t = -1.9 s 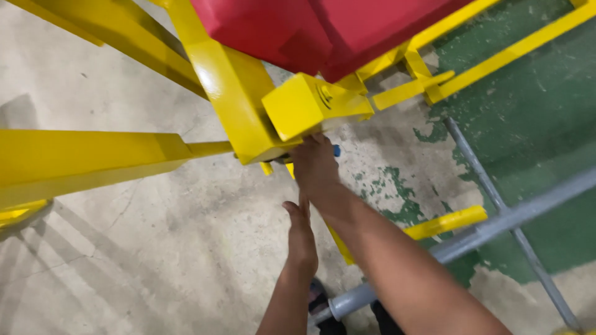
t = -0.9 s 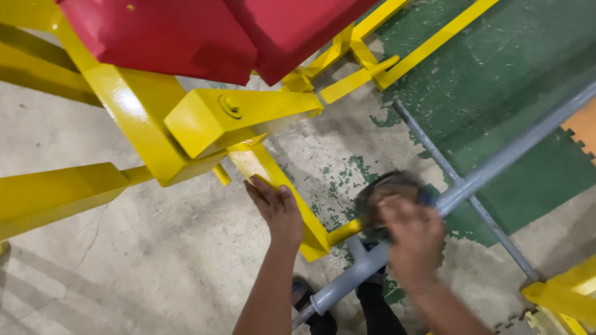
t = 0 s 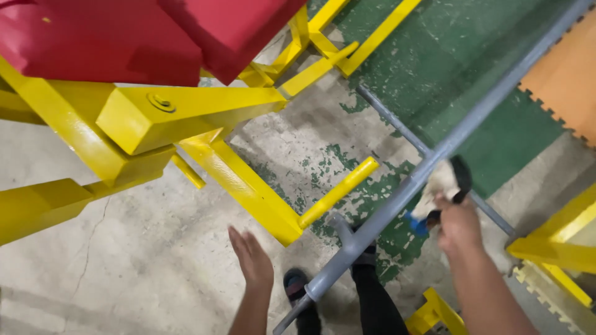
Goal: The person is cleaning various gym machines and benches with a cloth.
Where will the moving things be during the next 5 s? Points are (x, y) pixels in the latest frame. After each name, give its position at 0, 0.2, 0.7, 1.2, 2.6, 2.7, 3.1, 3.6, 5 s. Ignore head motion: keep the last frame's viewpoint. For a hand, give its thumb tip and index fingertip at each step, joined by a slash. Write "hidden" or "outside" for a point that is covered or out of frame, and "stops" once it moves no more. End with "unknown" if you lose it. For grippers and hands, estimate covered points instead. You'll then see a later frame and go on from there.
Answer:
beige, black and blue cleaning cloth: (440, 192) (419, 242) (397, 318) outside (277, 320) (268, 328) outside (296, 296) (313, 305)
left hand: (247, 235)/(233, 229) (263, 267)/(268, 272) (307, 289)/(303, 283) (292, 321)/(294, 326) (246, 310)/(258, 302) (250, 314)/(260, 302) outside/(265, 316) outside/(266, 327) outside/(262, 327)
right hand: (442, 195)/(442, 191) (423, 245)/(424, 242) (404, 324)/(401, 314) outside (276, 323)/(275, 315) (279, 333)/(279, 323) outside (293, 305)/(284, 292) (313, 313)/(308, 303)

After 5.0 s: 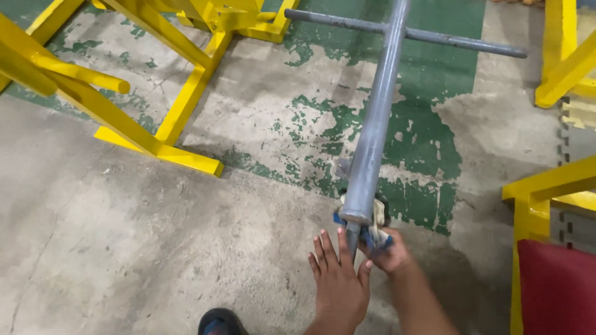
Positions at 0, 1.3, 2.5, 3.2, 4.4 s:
beige, black and blue cleaning cloth: (372, 223) (333, 233) (365, 140) (360, 182) (372, 243)
left hand: (367, 261)/(339, 232) (366, 271)/(343, 235) (387, 261)/(354, 228) (386, 272)/(351, 239) (368, 248)/(334, 223)
right hand: (377, 230)/(366, 227) (338, 262)/(327, 234) (362, 151)/(351, 140) (365, 213)/(355, 195) (359, 265)/(352, 246)

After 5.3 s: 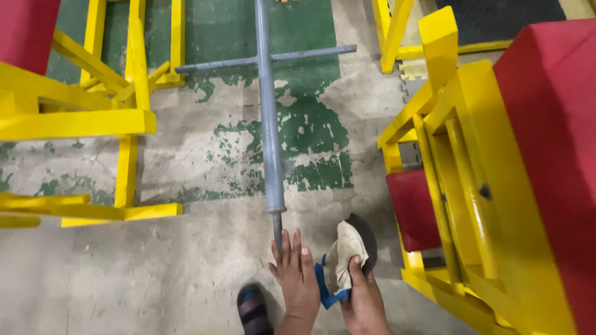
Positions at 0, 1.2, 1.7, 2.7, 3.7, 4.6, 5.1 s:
beige, black and blue cleaning cloth: (346, 258) (339, 143) (332, 60) (294, 25) (241, 13) (244, 5) (245, 10)
left hand: (307, 252)/(299, 232) (305, 145)/(292, 141) (305, 69)/(294, 75) outside/(258, 11) (233, 24)/(230, 27) (258, 48)/(239, 54) (268, 52)/(242, 40)
right hand: (358, 260)/(348, 253) (352, 135)/(343, 137) (339, 53)/(333, 60) (299, 24)/(300, 28) (240, 10)/(237, 22) (258, 18)/(245, 8) (255, 21)/(245, 11)

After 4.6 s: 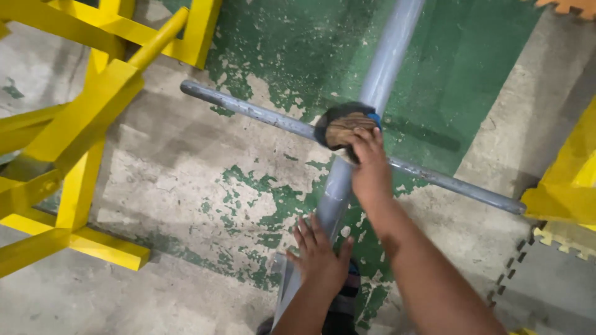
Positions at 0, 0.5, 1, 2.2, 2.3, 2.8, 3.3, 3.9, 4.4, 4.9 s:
beige, black and blue cleaning cloth: (346, 130) (347, 149) (483, 167) (425, 158) (395, 152) (346, 120) (330, 91) (372, 43) (402, 74) (398, 87)
left hand: (349, 239)/(310, 216) (364, 252)/(323, 199) (356, 246)/(322, 193) (357, 171)/(327, 142) (357, 168)/(325, 142) (353, 177)/(323, 143) (355, 169)/(320, 137) (352, 170)/(319, 136) (354, 174)/(319, 141) (358, 172)/(321, 140)
right hand: (365, 165)/(348, 139) (360, 178)/(347, 156) (482, 202)/(475, 181) (411, 188)/(419, 159) (385, 185)/(386, 149) (355, 135)/(341, 126) (334, 110)/(326, 101) (373, 71)/(372, 50) (395, 81)/(399, 81) (394, 89)/(397, 86)

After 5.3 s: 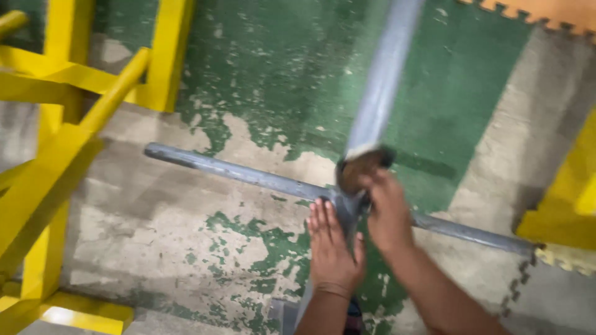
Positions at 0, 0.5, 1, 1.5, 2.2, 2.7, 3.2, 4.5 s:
beige, black and blue cleaning cloth: (362, 170) (506, 206) (473, 203) (377, 234) outside outside hidden hidden
left hand: (358, 234)/(327, 204) (358, 231)/(322, 202) (361, 230)/(326, 201) (349, 252)/(312, 224) outside unknown
right hand: (374, 204)/(363, 178) (492, 212)/(484, 199) (464, 222)/(462, 217) (391, 269)/(371, 243) outside unknown

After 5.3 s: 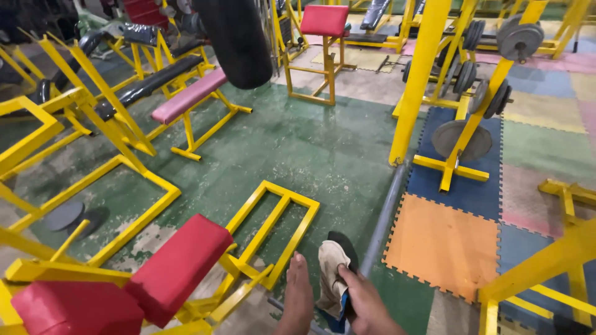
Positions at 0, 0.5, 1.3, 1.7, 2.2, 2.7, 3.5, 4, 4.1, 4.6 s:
beige, black and blue cleaning cloth: (335, 274) (339, 243) (373, 165) (371, 138) (362, 119) (335, 104) (320, 78) (345, 48) (350, 46) (358, 41)
left hand: (296, 262)/(299, 257) (304, 221)/(307, 215) (346, 159)/(342, 161) (352, 136)/(345, 140) (342, 114)/(333, 119) (319, 103)/(314, 110) (304, 74)/(296, 78) (334, 52)/(325, 54) (339, 49)/(330, 51) (347, 38)/(341, 42)
right hand: (344, 270)/(335, 266) (349, 235)/(339, 238) (379, 161)/(371, 160) (376, 135)/(370, 136) (366, 114)/(360, 116) (338, 100)/(333, 103) (322, 75)/(321, 76) (346, 47)/(345, 47) (351, 44)/(350, 45) (360, 38)/(359, 40)

